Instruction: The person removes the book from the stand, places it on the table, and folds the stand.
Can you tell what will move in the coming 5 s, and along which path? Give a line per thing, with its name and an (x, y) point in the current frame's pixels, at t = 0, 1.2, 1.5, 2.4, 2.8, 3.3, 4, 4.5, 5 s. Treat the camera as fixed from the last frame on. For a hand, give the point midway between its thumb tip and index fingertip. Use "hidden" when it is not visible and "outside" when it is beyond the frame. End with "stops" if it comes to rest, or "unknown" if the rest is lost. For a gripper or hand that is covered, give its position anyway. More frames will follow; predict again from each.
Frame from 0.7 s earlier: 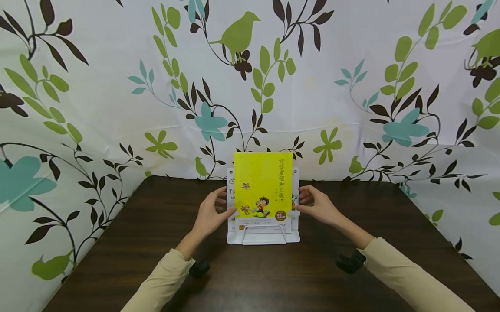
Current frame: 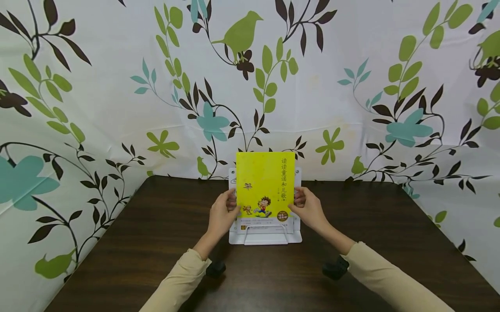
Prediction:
yellow children's book: (265, 192) (265, 193) (265, 193) (264, 187) (263, 178) (263, 169) (278, 177) (292, 204) (315, 219)
left hand: (234, 199) (235, 196) (235, 195) (235, 190) (233, 180) (231, 173) (247, 181) (261, 202) (285, 217)
right hand: (291, 198) (290, 196) (291, 195) (290, 189) (290, 179) (291, 171) (309, 174) (321, 200) (347, 218)

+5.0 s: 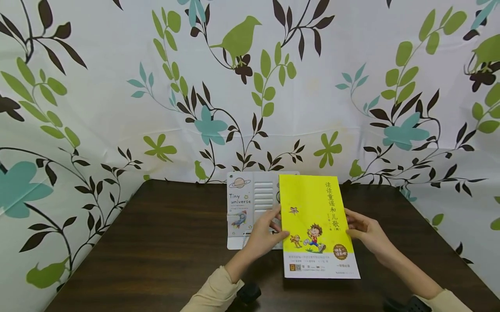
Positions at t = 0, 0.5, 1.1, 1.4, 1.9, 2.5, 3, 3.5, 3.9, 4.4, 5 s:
yellow children's book: (314, 223) (334, 232) (345, 239) (345, 237) (347, 238) stops
left hand: (285, 221) (307, 228) (315, 237) (315, 239) (318, 243) (320, 252) (320, 252) (319, 251) (318, 248) (310, 243) (243, 214)
right hand: (346, 222) (360, 233) (372, 237) (371, 234) (372, 236) (374, 243) (375, 245) (376, 246) (378, 242) (359, 234) (329, 219)

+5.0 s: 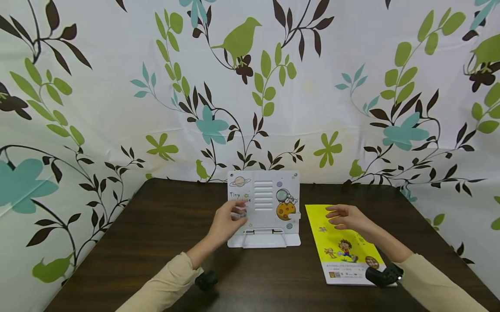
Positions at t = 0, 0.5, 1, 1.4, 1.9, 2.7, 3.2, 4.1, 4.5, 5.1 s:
left hand: (243, 212) (222, 203) (224, 200) (225, 201) (223, 209) (225, 223) (228, 227) (221, 199) stops
right hand: (329, 218) (303, 207) (298, 205) (298, 204) (296, 202) (290, 197) (288, 194) (290, 214) (280, 235) (274, 234)

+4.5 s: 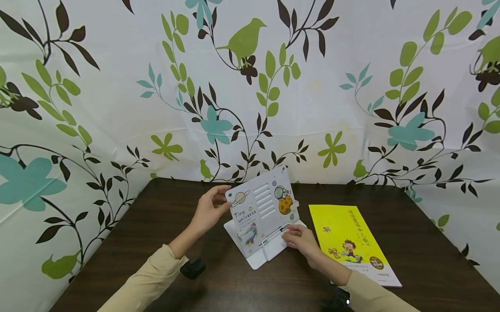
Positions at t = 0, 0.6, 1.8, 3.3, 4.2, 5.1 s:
left hand: (228, 197) (228, 198) (229, 206) (255, 222) (247, 224) (246, 237)
right hand: (284, 235) (278, 234) (277, 229) (280, 219) (283, 218) (267, 230)

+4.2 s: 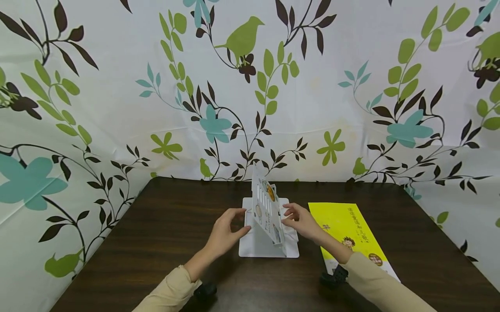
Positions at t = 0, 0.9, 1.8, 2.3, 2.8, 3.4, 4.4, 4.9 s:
left hand: (246, 222) (245, 235) (245, 236) (245, 236) (245, 236) (246, 236) (247, 231) (247, 213)
right hand: (282, 216) (266, 228) (266, 228) (274, 226) (278, 226) (278, 226) (272, 229) (265, 232)

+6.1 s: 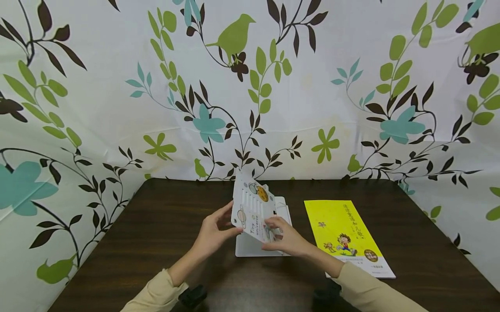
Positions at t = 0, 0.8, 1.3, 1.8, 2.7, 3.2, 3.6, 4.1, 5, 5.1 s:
white folding book stand: (257, 215) (253, 219) (251, 223) stops
left hand: (235, 217) (222, 229) (215, 242) (214, 248) stops
right hand: (261, 237) (265, 241) (263, 245) (262, 246) (282, 228) (282, 236) (281, 236) (278, 239) (257, 249) (256, 252)

